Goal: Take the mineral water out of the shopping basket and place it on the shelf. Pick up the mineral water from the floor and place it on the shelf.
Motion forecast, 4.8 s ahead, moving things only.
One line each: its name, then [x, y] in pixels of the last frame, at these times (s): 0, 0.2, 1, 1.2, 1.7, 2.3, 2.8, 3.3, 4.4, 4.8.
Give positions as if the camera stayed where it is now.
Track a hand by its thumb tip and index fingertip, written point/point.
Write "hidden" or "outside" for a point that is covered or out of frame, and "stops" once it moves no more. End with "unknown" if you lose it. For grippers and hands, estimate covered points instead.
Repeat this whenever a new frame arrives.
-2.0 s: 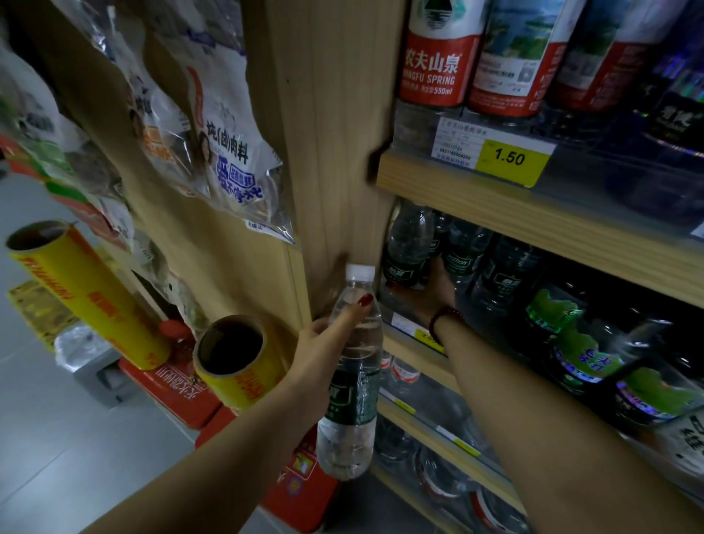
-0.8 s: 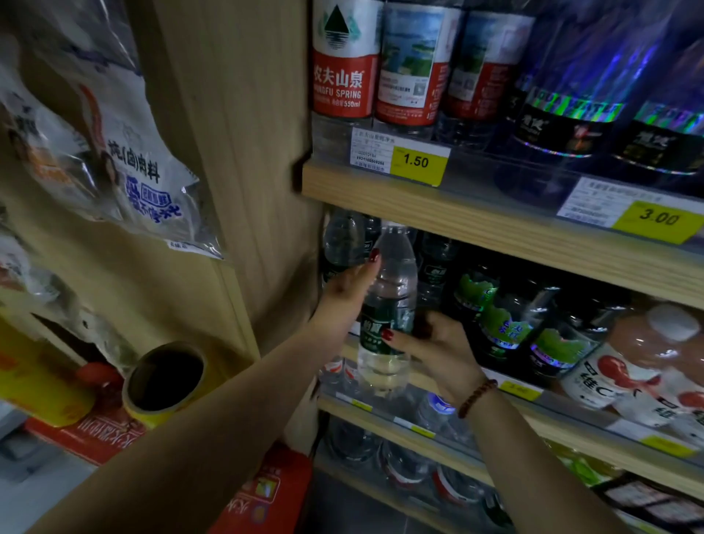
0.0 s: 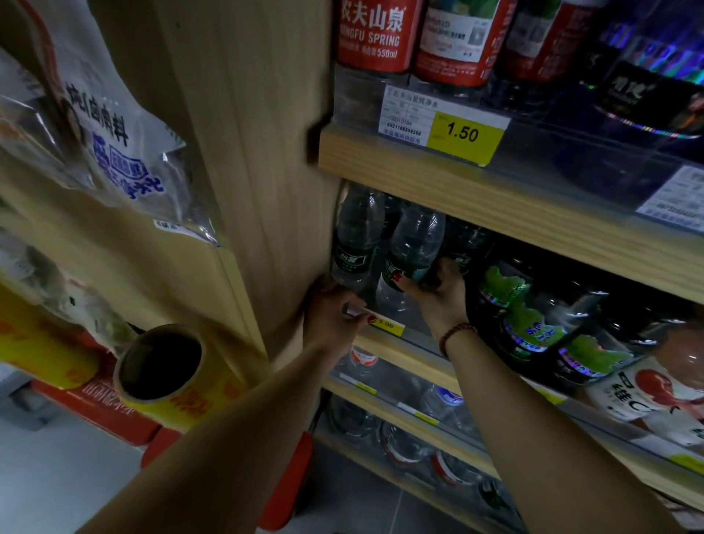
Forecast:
left hand: [372, 320]/[362, 311] [370, 324]/[362, 314] [369, 320]/[363, 302] [373, 335]/[373, 315] [486, 496]/[488, 461] outside unknown
right hand: [396, 277]/[416, 259] [392, 277]/[410, 253] [391, 282]/[407, 265] [422, 327]/[438, 302] outside unknown

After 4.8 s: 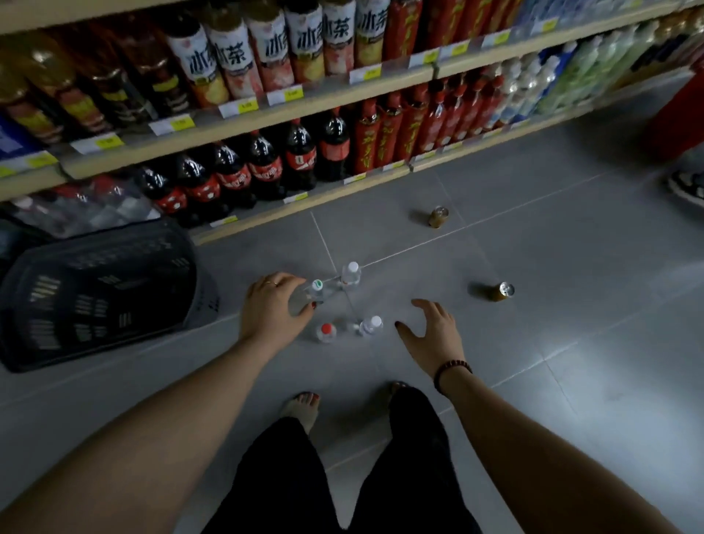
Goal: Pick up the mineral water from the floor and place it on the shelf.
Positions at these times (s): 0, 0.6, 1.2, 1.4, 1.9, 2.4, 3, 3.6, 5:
blue-label water bottle: [367, 326] [367, 326] [370, 327] [368, 322] [362, 313] [333, 299] [298, 300] [295, 296] hidden
left hand: [309, 305]/[302, 282] [353, 327]/[339, 316] [359, 324]/[352, 316] [356, 317]/[353, 312] [365, 313]/[360, 304] [331, 296]/[342, 299] [293, 295]/[308, 298] [283, 292]/[305, 292] unknown
right hand: [398, 320]/[413, 299] [386, 326]/[389, 309] [372, 327]/[367, 314] [369, 317]/[365, 309] [361, 286]/[356, 288] [360, 282]/[357, 283] [341, 284]/[353, 268] [346, 276]/[350, 264] unknown

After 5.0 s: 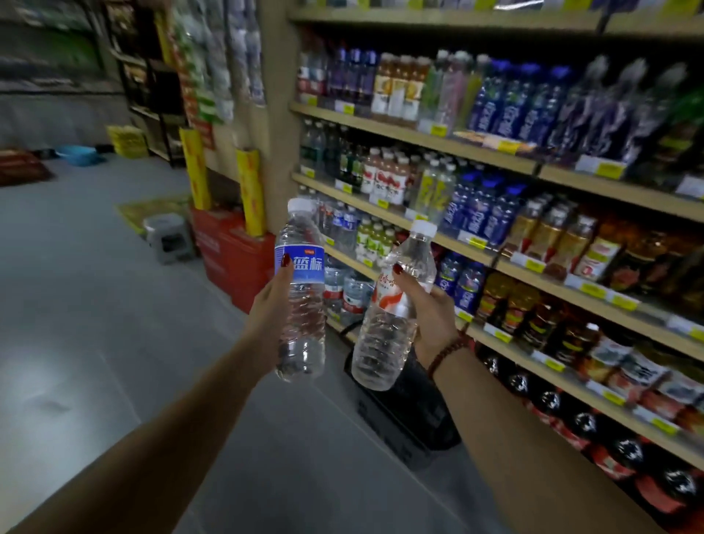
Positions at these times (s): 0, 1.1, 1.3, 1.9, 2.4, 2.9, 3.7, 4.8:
blue-label water bottle: [300, 293] [259, 185] [254, 178] [273, 188] [281, 207] [292, 216] [298, 221] [300, 221]
water bottle with red-and-white label and white cap: [393, 308] [301, 181] [288, 171] [299, 186] [299, 195] [309, 202] [310, 213] [310, 212]
left hand: [298, 257]/[311, 287] [254, 168]/[263, 178] [252, 163]/[260, 171] [273, 179]/[278, 186] [282, 202]/[285, 205] [292, 206]/[298, 216] [295, 211]/[301, 217] [298, 213]/[304, 216]
right hand: [389, 274]/[385, 286] [302, 177]/[309, 176] [287, 166]/[300, 175] [303, 189]/[309, 194] [301, 201]/[308, 205] [318, 200]/[321, 199] [312, 209]/[321, 208] [315, 222]/[320, 218]

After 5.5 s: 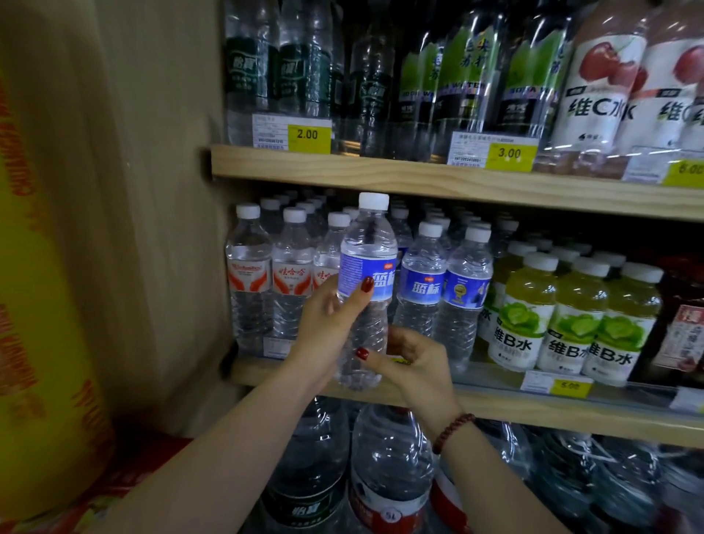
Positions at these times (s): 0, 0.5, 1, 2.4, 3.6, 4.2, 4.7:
blue-label water bottle: [364, 293] [376, 286] [374, 278] [389, 284] [386, 280] stops
left hand: [379, 282]/[376, 271] [398, 289]/[380, 265] [393, 288]/[369, 256] [402, 298]/[378, 261] [396, 310]/[374, 264] [393, 316]/[372, 273] [391, 315]/[365, 282]
right hand: [358, 355]/[367, 336] [416, 350]/[428, 346] [419, 360]/[427, 358] [421, 362]/[429, 360] [421, 365]/[429, 359] [421, 362]/[429, 358] [427, 357]/[429, 357]

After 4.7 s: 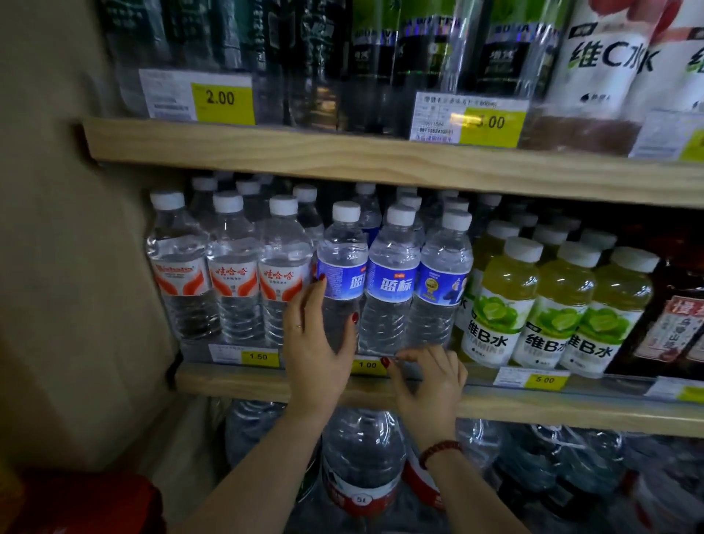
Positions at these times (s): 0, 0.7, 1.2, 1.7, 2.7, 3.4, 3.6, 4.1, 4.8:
left hand: [353, 314]/[320, 278] [354, 382]/[356, 308] outside/[674, 397] unknown
right hand: [393, 358]/[397, 356] [442, 376]/[457, 351] outside unknown

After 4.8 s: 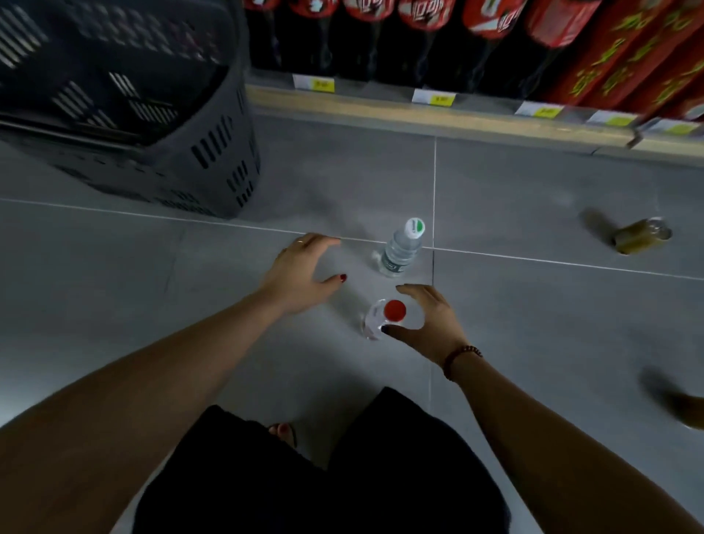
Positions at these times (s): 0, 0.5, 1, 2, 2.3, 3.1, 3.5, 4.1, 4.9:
red-capped water bottle with red label: [382, 318] [386, 302] [360, 252] [329, 253] [323, 253] outside hidden hidden hidden
green-label water bottle with green logo on cap: [400, 249] [400, 249] [400, 249] [401, 249] [400, 247] [475, 18] hidden hidden hidden
left hand: [343, 277]/[335, 243] [357, 248]/[354, 235] [370, 241]/[374, 236] [328, 227]/[338, 240] [321, 224]/[331, 245] outside unknown
right hand: [381, 328]/[397, 290] [392, 289]/[392, 279] [385, 190]/[389, 207] [398, 244]/[422, 223] [402, 236]/[411, 223] outside unknown

